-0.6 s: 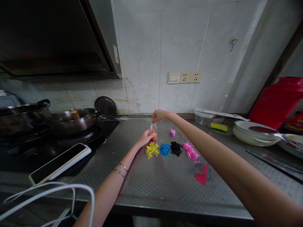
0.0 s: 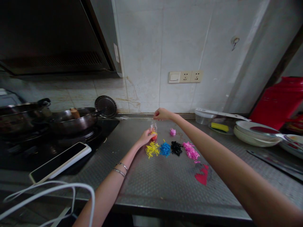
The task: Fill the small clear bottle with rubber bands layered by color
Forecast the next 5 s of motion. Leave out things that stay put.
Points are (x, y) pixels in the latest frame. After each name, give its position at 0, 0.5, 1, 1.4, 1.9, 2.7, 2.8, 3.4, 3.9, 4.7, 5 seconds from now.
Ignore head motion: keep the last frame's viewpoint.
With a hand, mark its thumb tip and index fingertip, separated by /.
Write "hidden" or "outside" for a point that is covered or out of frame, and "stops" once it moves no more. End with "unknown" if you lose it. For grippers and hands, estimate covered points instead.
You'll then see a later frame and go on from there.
right hand: (155, 119)/(155, 120) (164, 139)/(163, 138) (165, 139)/(162, 138) (159, 141)/(155, 142) (158, 145)/(154, 145) (156, 148)/(152, 147) (157, 145)/(152, 146) (156, 145)/(149, 145) (155, 146)/(150, 147) (156, 123)/(155, 123) (156, 120)/(155, 119)

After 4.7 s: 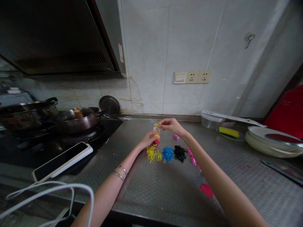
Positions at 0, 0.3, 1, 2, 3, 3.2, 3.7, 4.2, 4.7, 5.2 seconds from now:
right hand: (159, 126)/(158, 126) (158, 122)/(158, 121) (157, 123)/(157, 125) (168, 161)/(166, 163) (161, 152)/(157, 153) (164, 158)/(160, 154) (168, 156)/(166, 158) (164, 154)/(160, 153) (162, 153)/(157, 153) (153, 156)/(153, 151)

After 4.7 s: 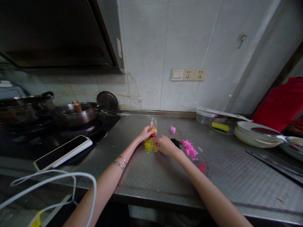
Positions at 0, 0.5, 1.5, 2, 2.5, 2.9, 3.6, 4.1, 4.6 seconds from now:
pinch of yellow rubber bands: hidden hidden hidden (150, 142) (156, 119) hidden hidden hidden hidden
right hand: (158, 145)/(154, 145) (151, 147)/(150, 143) (152, 145)/(150, 147) (152, 142)/(150, 141) (158, 120)/(156, 119) (158, 116)/(155, 118) (158, 117)/(151, 117) (151, 146)/(146, 142) (149, 146)/(145, 143)

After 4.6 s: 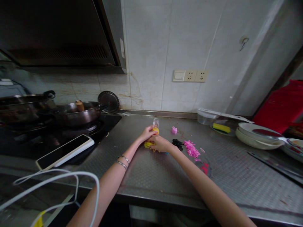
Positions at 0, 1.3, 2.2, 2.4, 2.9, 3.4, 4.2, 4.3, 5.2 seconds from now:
right hand: (151, 146)/(147, 143) (161, 117)/(159, 116) (160, 117)/(154, 117) (160, 115)/(154, 116) (160, 137)/(154, 138) (157, 140)/(153, 141) (157, 142)/(153, 144) (158, 143)/(153, 145) (159, 147)/(152, 146)

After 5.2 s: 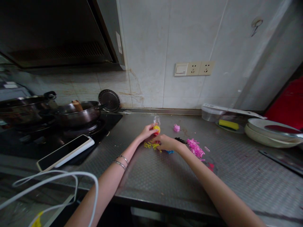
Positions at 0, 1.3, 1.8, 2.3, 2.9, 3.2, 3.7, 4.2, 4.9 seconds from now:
pinch of yellow rubber bands: (155, 146) (157, 120) (156, 117) hidden hidden hidden hidden hidden hidden
left hand: (158, 131)/(158, 124) (158, 130)/(159, 125) (158, 130)/(159, 125) (158, 131)/(159, 127) (159, 130)/(160, 124) (151, 134)/(151, 130) (148, 148)/(151, 143) (149, 149)/(151, 145) (149, 147)/(149, 148)
right hand: (159, 147)/(153, 145) (160, 120)/(157, 118) (160, 115)/(156, 115) (160, 114)/(155, 114) (157, 125)/(157, 121) stops

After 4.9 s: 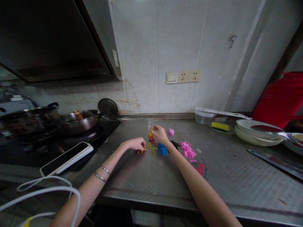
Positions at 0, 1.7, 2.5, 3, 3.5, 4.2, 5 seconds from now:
small bunch of yellow rubber bands: (144, 150) (157, 134) (163, 131) (163, 127) (158, 117) hidden hidden
left hand: (144, 151)/(144, 152) (117, 136)/(115, 131) (150, 131)/(148, 125) (155, 134)/(151, 127) stops
right hand: (151, 130)/(151, 126) (158, 129)/(156, 127) (165, 127)/(164, 126) (166, 122)/(164, 121) (161, 111)/(158, 110) (153, 110)/(149, 112) (154, 133)/(151, 133)

